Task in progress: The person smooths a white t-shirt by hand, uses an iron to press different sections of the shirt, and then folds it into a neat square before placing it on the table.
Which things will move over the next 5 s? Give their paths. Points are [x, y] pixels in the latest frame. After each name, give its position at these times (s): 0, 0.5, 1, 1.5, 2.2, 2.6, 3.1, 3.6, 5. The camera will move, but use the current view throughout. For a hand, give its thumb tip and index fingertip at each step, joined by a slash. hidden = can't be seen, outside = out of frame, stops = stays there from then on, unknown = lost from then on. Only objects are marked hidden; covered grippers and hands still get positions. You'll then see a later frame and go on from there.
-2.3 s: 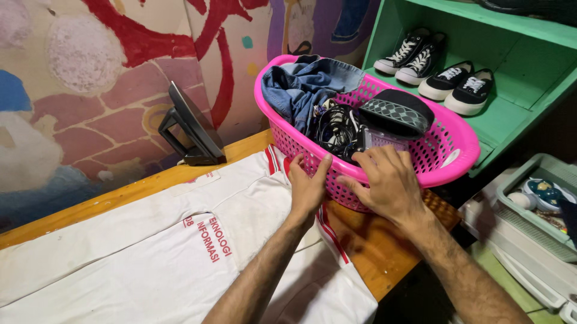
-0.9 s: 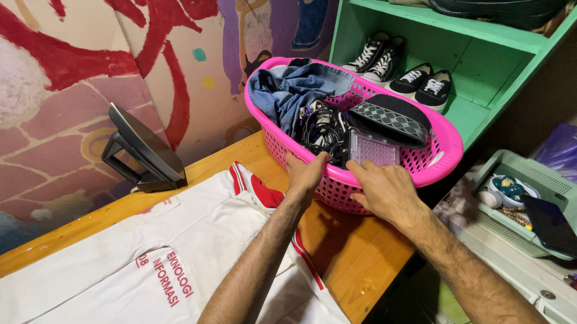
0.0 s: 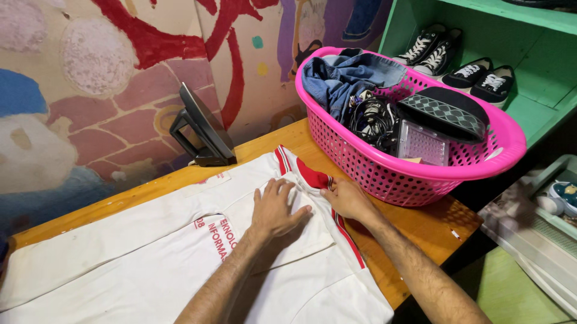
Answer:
white t-shirt with red trim: [198, 252] [196, 248] [195, 246] [196, 242] [197, 243] [195, 251] [197, 261] [187, 264] [183, 259]
left hand: [308, 209]/[292, 185] [315, 223]/[302, 187] [307, 213]/[298, 193] [267, 204]/[251, 179] [259, 205]/[245, 181] [209, 228]/[187, 203] [205, 239]/[188, 213] [338, 285]/[337, 266] [326, 236]/[320, 238]
right hand: [322, 192]/[326, 188] [326, 167]/[322, 166] [337, 177]/[332, 167] [270, 197]/[274, 169] [275, 192]/[277, 166] [266, 199]/[262, 180] [272, 209]/[271, 194] [336, 216]/[329, 212] [344, 219]/[337, 208]

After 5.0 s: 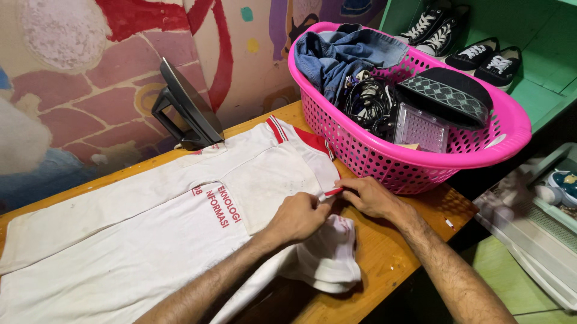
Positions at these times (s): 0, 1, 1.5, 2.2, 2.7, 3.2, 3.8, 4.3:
white t-shirt with red trim: [185, 229] [190, 212] [186, 211] [191, 208] [188, 215] [181, 228] [179, 222] [177, 217]
left hand: [327, 209]/[320, 213] [263, 160]/[261, 155] [267, 170]/[262, 136] [247, 130]/[254, 128] [233, 164]/[231, 151] [169, 263]/[156, 265] outside outside
right hand: [344, 195]/[337, 185] [332, 172]/[334, 170] [309, 178]/[325, 172] [309, 165]/[313, 164] [297, 171]/[295, 162] [206, 270]/[195, 251] outside/[150, 313] [119, 259]/[132, 254]

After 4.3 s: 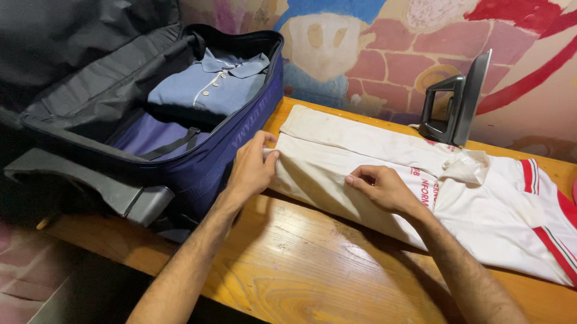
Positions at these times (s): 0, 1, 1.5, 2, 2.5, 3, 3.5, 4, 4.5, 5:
white t-shirt with red trim: [401, 184] [411, 186] [412, 182] [410, 183] [413, 188] [397, 191] [403, 195] [390, 195] [395, 188] [393, 188]
left hand: [277, 151]/[273, 141] [292, 147]/[289, 136] [300, 148]/[300, 140] [326, 195]/[329, 163] [327, 200]/[331, 163] [444, 195]/[436, 167] [480, 167]/[473, 162] [508, 180]/[486, 160] [495, 158]/[482, 151] [489, 167]/[492, 158]
right hand: [348, 179]/[350, 183] [349, 170]/[358, 172] [348, 173]/[365, 176] [379, 179]/[383, 185] [382, 194]/[398, 187] [505, 175]/[507, 167] [514, 170]/[514, 176] [548, 188]/[558, 192] [552, 189]/[559, 170] [556, 188]/[546, 175]

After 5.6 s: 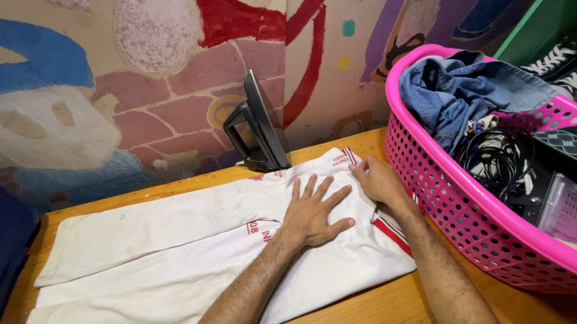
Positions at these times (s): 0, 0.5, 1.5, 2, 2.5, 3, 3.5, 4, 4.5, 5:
white t-shirt with red trim: [239, 245] [240, 244] [238, 248] [241, 258] [238, 248] [247, 248] [240, 245] [244, 243] [234, 248] [240, 258]
left hand: [354, 223]/[348, 187] [356, 221]/[351, 188] [378, 249]/[377, 210] [248, 257]/[245, 248] [205, 271]/[194, 265] [162, 281]/[147, 278] [126, 282]/[101, 283] [180, 318]/[140, 275] outside/[125, 286] outside/[109, 296]
right hand: [349, 166]/[363, 168] [389, 215]/[393, 216] [395, 215]/[409, 215] [320, 240]/[317, 230] [287, 233]/[290, 227] [269, 250]/[265, 237] [220, 261]/[214, 248] [218, 257]/[230, 246] [200, 264]/[202, 250] outside/[147, 296]

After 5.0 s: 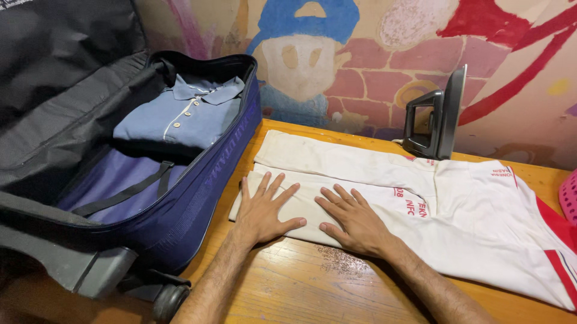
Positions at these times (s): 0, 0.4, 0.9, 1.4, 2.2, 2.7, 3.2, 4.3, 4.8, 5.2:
white t-shirt with red trim: [397, 207] [396, 208] [390, 211] [396, 214] [402, 210] [417, 218] [446, 225] [444, 229] [441, 232] [437, 232]
left hand: [305, 223]/[297, 184] [283, 218]/[273, 185] [255, 208]/[236, 174] [270, 206]/[261, 163] [267, 155]/[256, 174] [319, 144]/[315, 138] [397, 170]/[391, 166] [416, 233]/[413, 207] [405, 192]/[424, 189] [397, 180]/[404, 180]
right hand: [321, 226]/[318, 198] [318, 234]/[314, 204] [295, 224]/[291, 208] [272, 173]/[265, 188] [281, 199]/[278, 194] [324, 204]/[323, 199] [402, 233]/[403, 228] [415, 260]/[436, 273] [412, 248]/[429, 260] [414, 248]/[424, 256]

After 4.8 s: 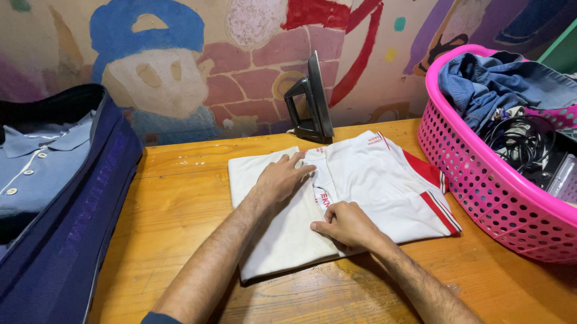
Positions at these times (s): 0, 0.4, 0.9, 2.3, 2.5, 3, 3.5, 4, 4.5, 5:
left hand: [297, 178]/[312, 170] [290, 168]/[296, 165] [307, 163]/[314, 160] [258, 173]/[258, 162] [248, 155]/[246, 148] [241, 156]/[236, 161] [259, 160]/[253, 154] [261, 147]/[254, 155] [242, 151]/[232, 153] [276, 204]/[277, 192]
right hand: [315, 227]/[332, 231] [314, 227]/[325, 230] [331, 222]/[336, 212] [306, 174]/[316, 165] [301, 160]/[313, 161] [306, 149]/[312, 151] [291, 147]/[293, 139] [291, 136]/[296, 142] [298, 145]/[302, 141] [288, 233]/[282, 208]

